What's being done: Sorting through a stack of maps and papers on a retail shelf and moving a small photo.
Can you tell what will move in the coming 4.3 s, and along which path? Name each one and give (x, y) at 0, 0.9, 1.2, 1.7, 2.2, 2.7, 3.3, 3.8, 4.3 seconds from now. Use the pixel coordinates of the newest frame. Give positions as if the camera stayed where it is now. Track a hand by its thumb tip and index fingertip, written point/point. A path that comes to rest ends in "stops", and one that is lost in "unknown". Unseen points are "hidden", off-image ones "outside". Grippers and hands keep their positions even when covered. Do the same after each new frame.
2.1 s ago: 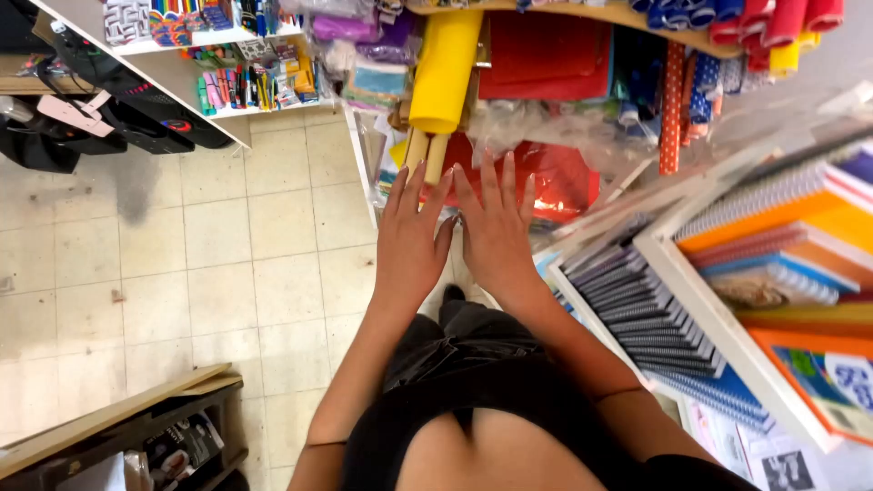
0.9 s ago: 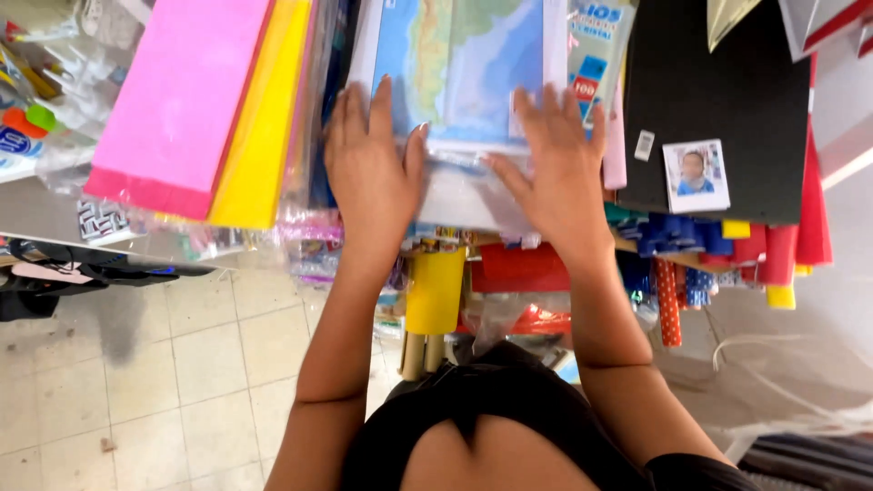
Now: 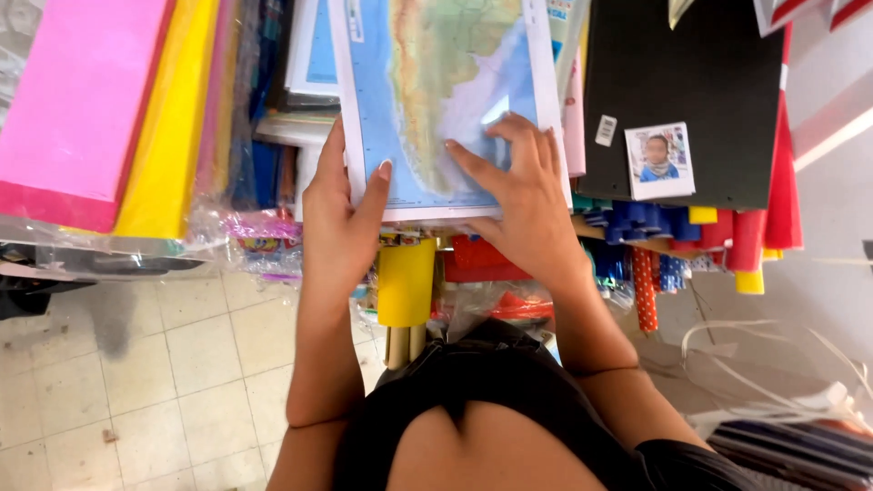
plastic-wrapped pack of Argentina maps: (447, 89) (377, 145) (191, 162) (497, 128) (536, 112) (548, 113) (671, 128) (680, 120) (666, 130)
small stack of child portrait photos: (659, 161) (659, 161) (659, 161) (659, 161) (659, 161) (658, 192) (748, 221) (713, 191) (599, 150)
clear plastic sleeve: hidden (549, 121) (453, 92) (482, 67) stops
left hand: (383, 164)/(356, 107) (340, 321)/(286, 239) (245, 388)/(128, 341) (499, 268)/(480, 178) (544, 230)/(532, 151) (555, 207)/(556, 134) (653, 162)/(618, 105) (627, 193)/(632, 154) (570, 168)/(591, 159)
right hand: (460, 218)/(451, 145) (567, 144)/(554, 118) (455, 141)/(466, 74) (646, 291)/(645, 223) (629, 184)/(713, 133) (646, 211)/(648, 186) (748, 229)/(755, 197) (718, 199)/(724, 168) (616, 181)/(597, 146)

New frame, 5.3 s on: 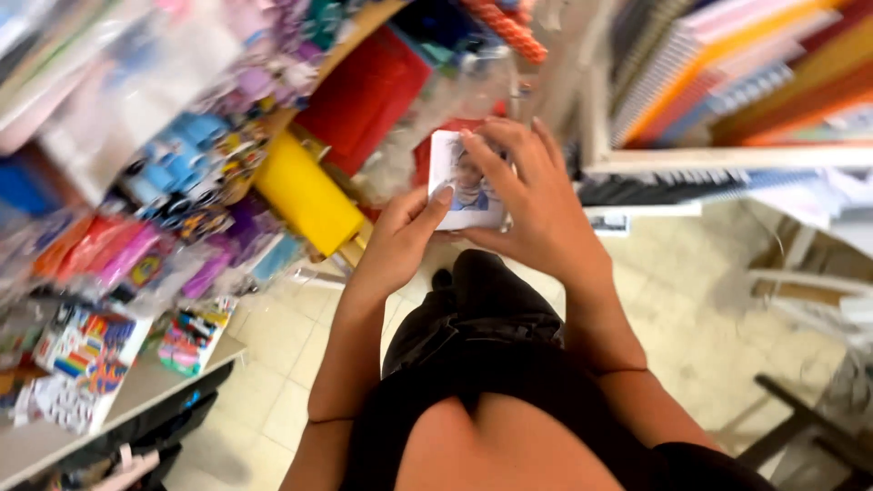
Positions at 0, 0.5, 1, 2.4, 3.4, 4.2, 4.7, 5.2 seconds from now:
small stack of child portrait photos: (467, 180) outside outside outside hidden hidden hidden hidden
left hand: (458, 180)/(466, 212) outside outside outside (258, 322)/(225, 303) outside outside outside
right hand: (460, 234)/(460, 137) outside outside outside (303, 263)/(255, 193) outside outside outside

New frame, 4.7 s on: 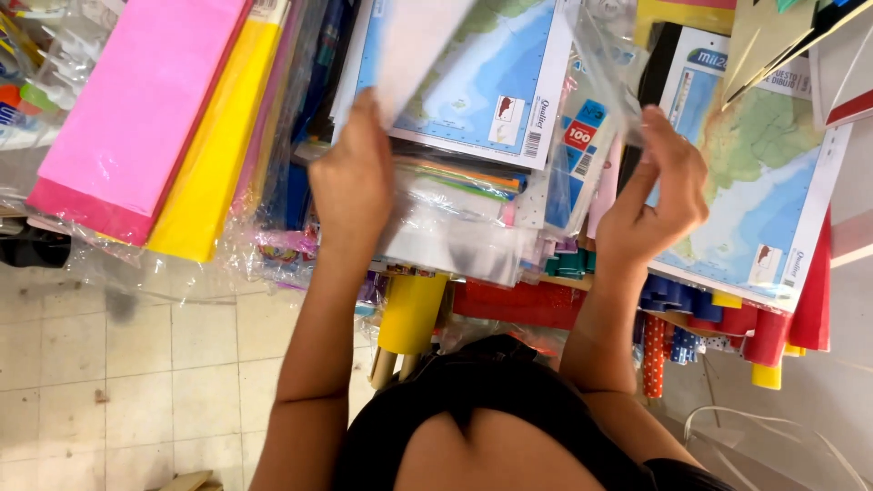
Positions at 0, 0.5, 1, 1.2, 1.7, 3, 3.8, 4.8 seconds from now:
Argentina map sheet: (406, 57) (398, 84) (541, 157) (585, 171) (727, 189) (739, 149) (744, 155) (744, 155)
clear plastic sleeve: (607, 75) (523, 82) stops
left hand: (368, 120)/(370, 93) (378, 200)/(376, 149) (480, 235)/(494, 230) (535, 255)/(550, 251) (640, 253)/(675, 243) (677, 258)/(707, 215) (660, 316)/(712, 273) (490, 160)/(485, 104)
right hand: (659, 141)/(651, 119) (532, 174)/(515, 106) (637, 235)/(663, 180) (671, 260)/(698, 213) (794, 279)/(820, 267) (774, 231)/(829, 211) (676, 214)/(715, 169) (556, 157)/(581, 110)

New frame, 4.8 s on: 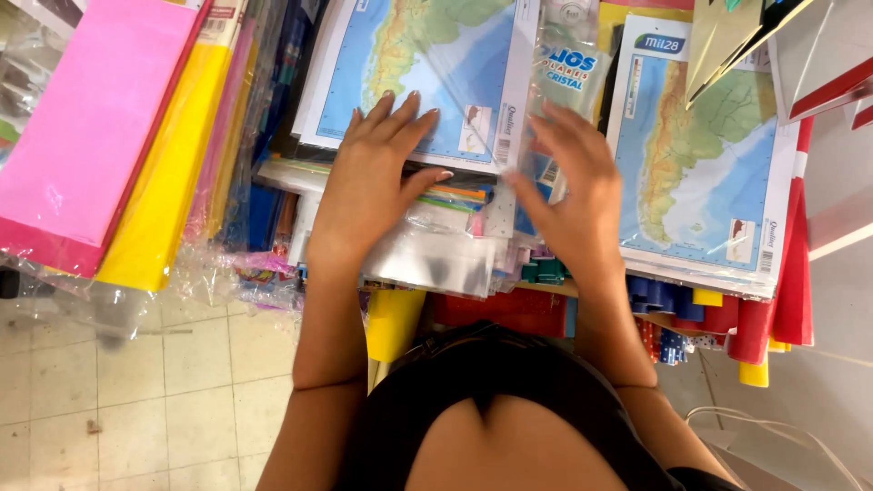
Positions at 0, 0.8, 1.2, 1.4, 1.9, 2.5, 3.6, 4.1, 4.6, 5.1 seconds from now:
Argentina map sheet: (420, 61) (376, 71) (444, 121) (475, 131) (549, 136) (690, 186) (790, 355) stops
clear plastic sleeve: (480, 89) (562, 102) hidden hidden hidden (445, 111) stops
left hand: (447, 173)/(438, 117) (359, 136)/(356, 112) (451, 209)/(446, 181) (521, 236)/(529, 220) (454, 194)/(479, 178) (627, 268)/(660, 257) (647, 269)/(670, 232) (774, 490)/(839, 489) outside outside
right hand: (510, 168)/(529, 120) (594, 154)/(567, 125) (525, 193)/(521, 134) (637, 184)/(590, 139) (646, 201)/(651, 147) (769, 256)/(794, 230) (656, 291)/(705, 254) outside outside outside

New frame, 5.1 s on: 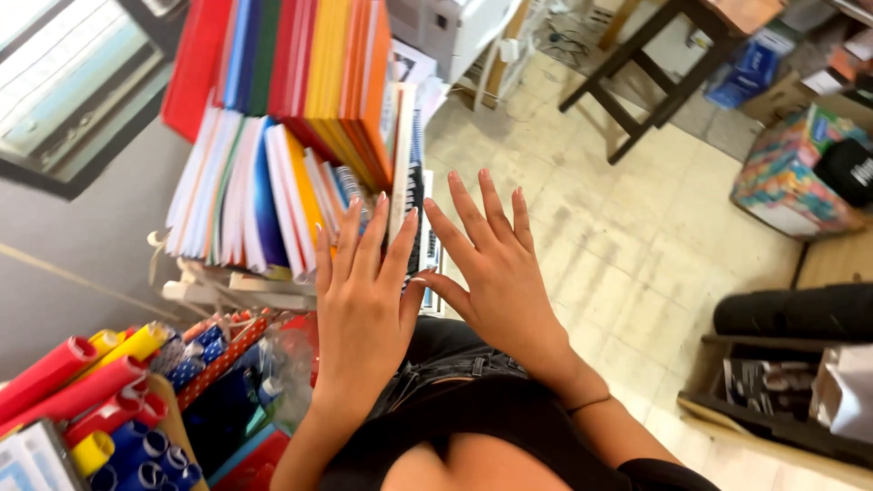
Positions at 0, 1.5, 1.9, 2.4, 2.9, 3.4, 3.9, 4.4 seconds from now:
left hand: (419, 275)/(414, 214) (473, 308)/(472, 244) (472, 308)/(471, 244) (465, 304)/(463, 244) (349, 336)/(309, 278) outside outside outside
right hand: (415, 275)/(424, 204) (470, 307)/(497, 233) (468, 308)/(495, 233) (461, 308)/(486, 230) (347, 346)/(331, 260) outside outside outside

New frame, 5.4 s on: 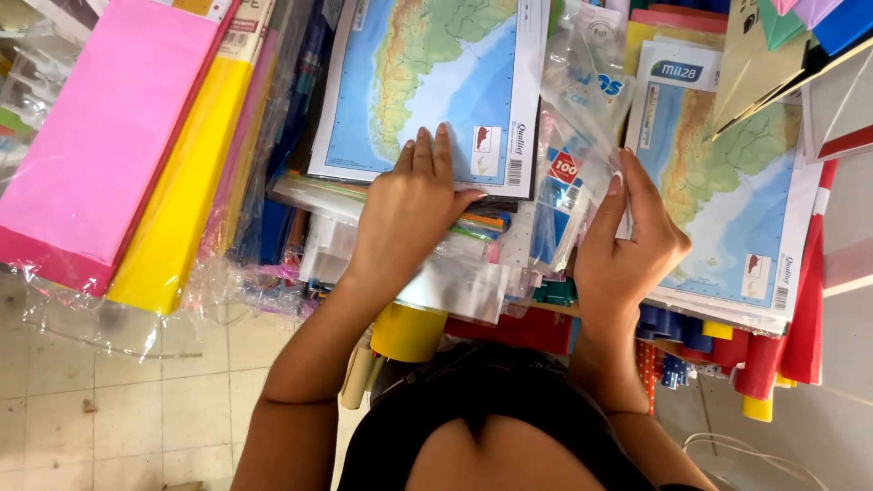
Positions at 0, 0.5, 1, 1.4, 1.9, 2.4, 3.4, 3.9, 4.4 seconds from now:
Argentina map sheet: (430, 79) (430, 74) (371, 82) (465, 173) (570, 181) (701, 234) (724, 185) (730, 191) (730, 191)
clear plastic sleeve: (580, 116) (587, 120) (484, 110) (482, 118) (480, 128) stops
left hand: (479, 196)/(440, 131) (454, 173)/(457, 128) (367, 181)/(370, 145) (525, 306)/(536, 278) (476, 254)/(511, 235) (634, 301)/(668, 277) (653, 293)/(672, 244) (657, 293)/(690, 254) (599, 274)/(637, 218)
right hand: (625, 184)/(625, 158) (622, 189)/(624, 160) (489, 215)/(467, 185) (652, 242)/(561, 186) (663, 259)/(712, 196) (697, 367)/(741, 300) (663, 312)/(737, 245) (649, 306)/(742, 246) (616, 260)/(653, 200)

